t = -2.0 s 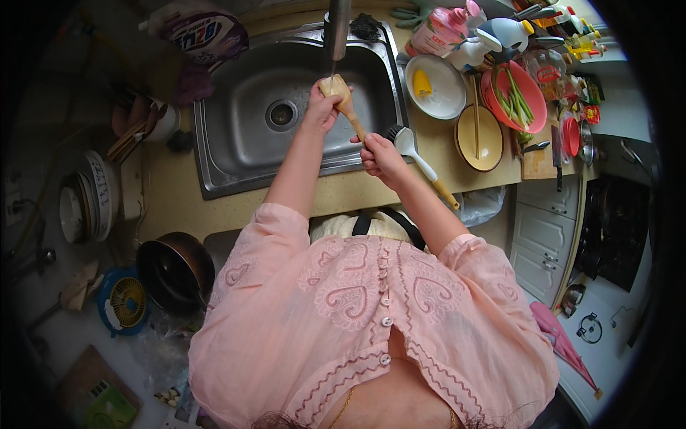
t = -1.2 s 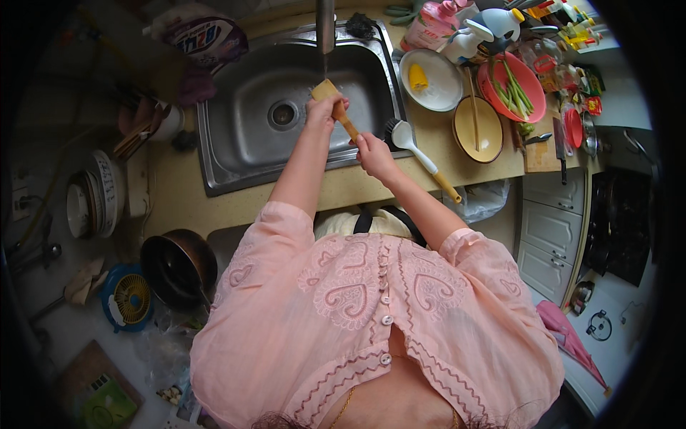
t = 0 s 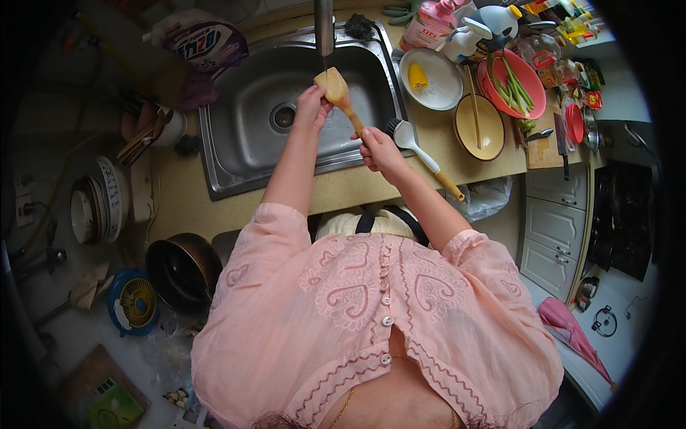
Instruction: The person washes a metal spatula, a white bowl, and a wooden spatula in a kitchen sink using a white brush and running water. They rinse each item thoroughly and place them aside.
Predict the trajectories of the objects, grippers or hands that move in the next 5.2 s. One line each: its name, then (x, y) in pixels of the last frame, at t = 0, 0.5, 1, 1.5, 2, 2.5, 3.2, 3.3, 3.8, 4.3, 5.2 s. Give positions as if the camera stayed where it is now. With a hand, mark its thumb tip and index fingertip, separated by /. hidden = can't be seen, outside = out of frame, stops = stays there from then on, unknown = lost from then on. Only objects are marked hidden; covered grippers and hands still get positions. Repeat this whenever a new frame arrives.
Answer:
wooden spatula: (344, 104) (344, 108) (345, 108) (346, 108) (346, 110) (343, 112) (347, 106) (348, 105) (346, 104) (343, 103) (328, 102)

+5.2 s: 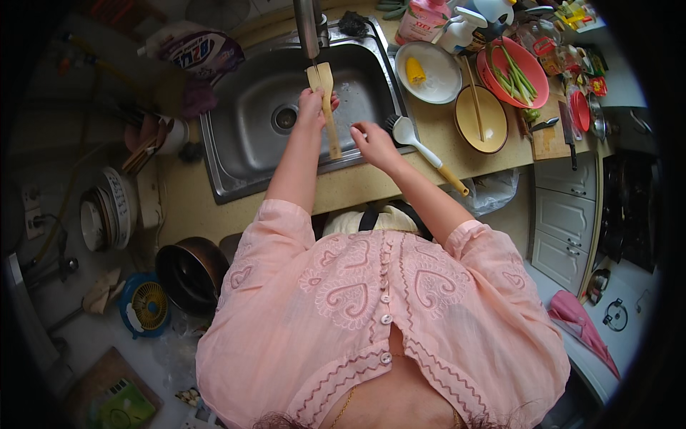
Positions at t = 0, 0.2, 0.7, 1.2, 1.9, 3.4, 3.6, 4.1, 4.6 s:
wooden spatula: (326, 102) (325, 100) (325, 97) (333, 103) (294, 121) (324, 100) (330, 100) (323, 105) (316, 111)
white dish brush with wooden handle: (430, 156) (422, 151) (380, 119) (372, 108) (354, 109) (367, 114) (373, 114) (367, 118) (357, 115)
left hand: (322, 87)/(328, 87) (324, 91)/(330, 93) (324, 99)/(328, 98) (325, 102)/(326, 104) (318, 98)/(313, 97) (313, 89)/(314, 97) (318, 84)/(322, 99) (309, 84)/(319, 106) (320, 114)/(316, 103)
right hand: (356, 129)/(355, 131) (405, 138)/(412, 127) (381, 130)/(383, 122) (364, 110)/(365, 110) (352, 114)/(353, 112) (358, 117)/(360, 116) (362, 114)/(365, 113) (358, 119)/(360, 117) (351, 116)/(352, 115)

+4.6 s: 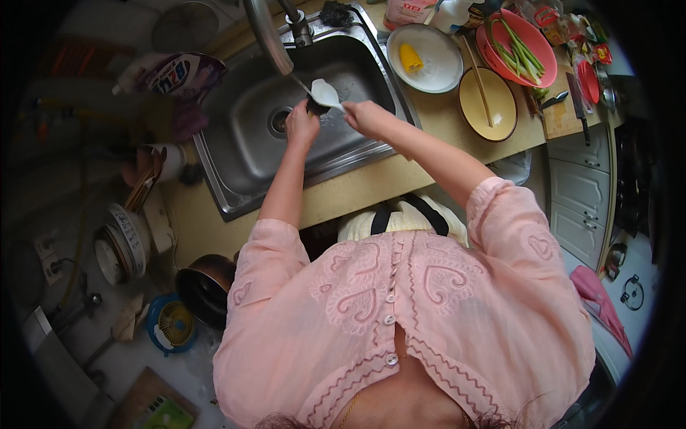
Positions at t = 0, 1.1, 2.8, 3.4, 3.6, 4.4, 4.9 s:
wooden spatula: (312, 112) (313, 104) (315, 112) (314, 106) (326, 109) (313, 107) (310, 96)
white dish brush with wooden handle: (354, 114) (360, 97) (374, 119) (366, 124) (366, 116) (351, 114) (352, 125)
left hand: (317, 115)/(311, 103) (311, 103)/(305, 80) (308, 100)/(321, 116) (319, 112)/(322, 115) (322, 114)/(324, 113) (310, 108)/(314, 112) (309, 104)/(315, 108)
right hand: (348, 114)/(350, 112) (355, 104)/(355, 100) (365, 121)/(367, 112) (368, 134)/(366, 115) (364, 125)/(359, 108) (351, 128)/(348, 110) (355, 132)/(348, 114)

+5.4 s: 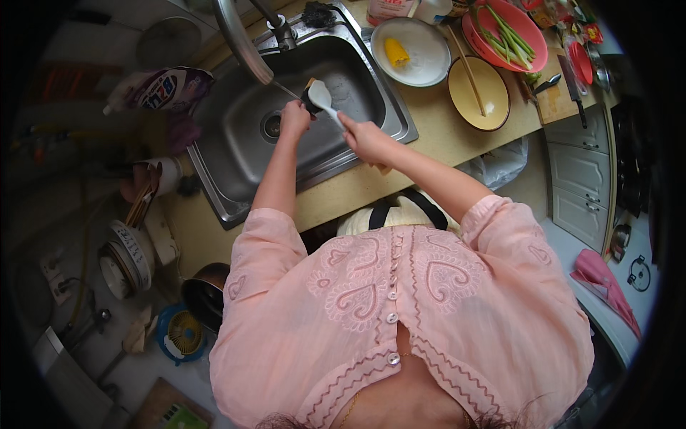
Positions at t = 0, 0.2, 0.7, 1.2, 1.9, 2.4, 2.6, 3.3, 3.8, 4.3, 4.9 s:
wooden spatula: (307, 92) (306, 96) (305, 104) (312, 99) (320, 112) (325, 113) (321, 116) (321, 112) (321, 111) (306, 99) (306, 89)
white dish brush with wooden handle: (343, 124) (343, 118) (347, 114) (357, 116) (351, 122) (355, 122) (352, 124) (354, 123) (351, 122) (343, 133) (348, 114)
left hand: (306, 103)/(311, 108) (308, 107)/(310, 112) (302, 107)/(306, 112) (306, 101)/(312, 106) (312, 97)/(314, 94) (313, 98)/(316, 91) (306, 98)/(306, 92) (313, 97)/(309, 89) (310, 95)/(312, 90) (304, 107)/(312, 113) (305, 98)/(310, 101)
right hand: (350, 130)/(348, 113) (350, 123)/(343, 104) (350, 123)/(346, 108) (356, 124)/(351, 104) (338, 137)/(341, 142) (346, 139)/(355, 139) (344, 142)/(354, 139) (344, 141)/(356, 139) (344, 139)/(355, 137) (351, 142)/(354, 118) (350, 126)/(351, 112)

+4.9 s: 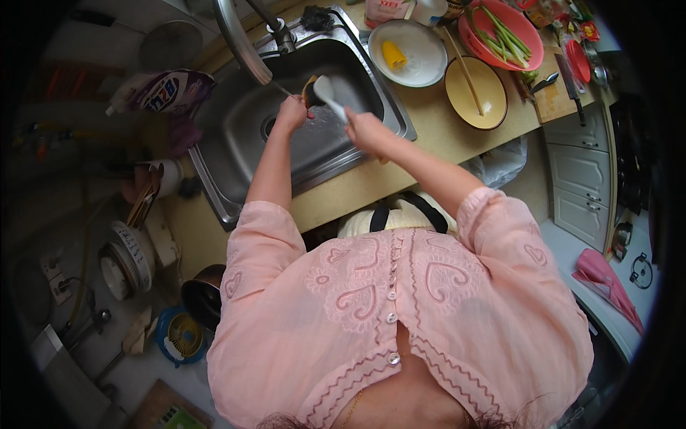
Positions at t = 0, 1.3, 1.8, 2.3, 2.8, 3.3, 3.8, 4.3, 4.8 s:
wooden spatula: (305, 93) (311, 113) (305, 115) (308, 114) (304, 110) (305, 120) stops
white dish brush with wooden handle: (346, 117) (351, 112) (340, 126) (348, 120) (365, 110) (339, 119) (345, 117) (352, 129) (347, 126)
left hand: (305, 102)/(309, 105) (305, 116)/(309, 123) (305, 117)/(309, 125) (304, 116)/(309, 121) (307, 118)/(297, 113) (309, 125)/(301, 116) (304, 134)/(299, 125) stops
right hand: (349, 128)/(350, 115) (353, 125)/(349, 111) (352, 134)/(345, 118) (358, 129)/(349, 113) (370, 121)/(366, 103) (349, 127)/(343, 116) (348, 128)/(345, 123) (353, 133)/(350, 134) (353, 136)/(348, 127)

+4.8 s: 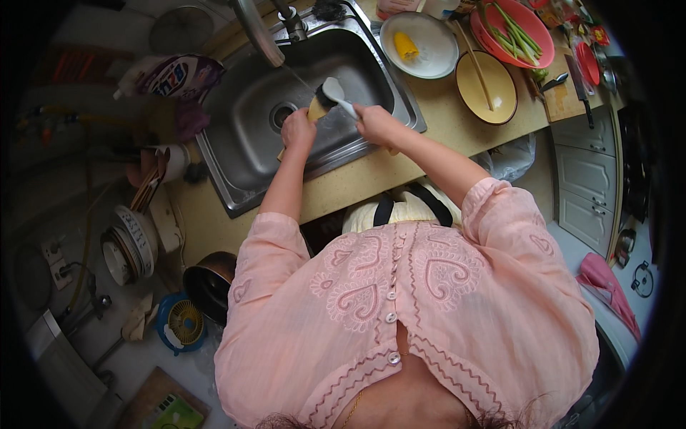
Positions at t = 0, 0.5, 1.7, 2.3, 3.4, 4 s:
wooden spatula: (312, 114) (315, 103) (321, 88) (314, 98) (326, 96) (336, 97)
white dish brush with wooden handle: (356, 115) (360, 103) (368, 101) (363, 103) (433, 130) (433, 130)
left hand: (313, 120)/(307, 112) (312, 110)/(311, 107) (314, 89)/(321, 94) (309, 97)/(316, 106) (317, 82)/(324, 81) (321, 83)/(319, 75)
right hand: (362, 125)/(357, 116) (365, 114)/(361, 105) (369, 114)/(366, 96) (366, 115)/(362, 95) (345, 126)/(350, 122) (361, 119)/(362, 120)

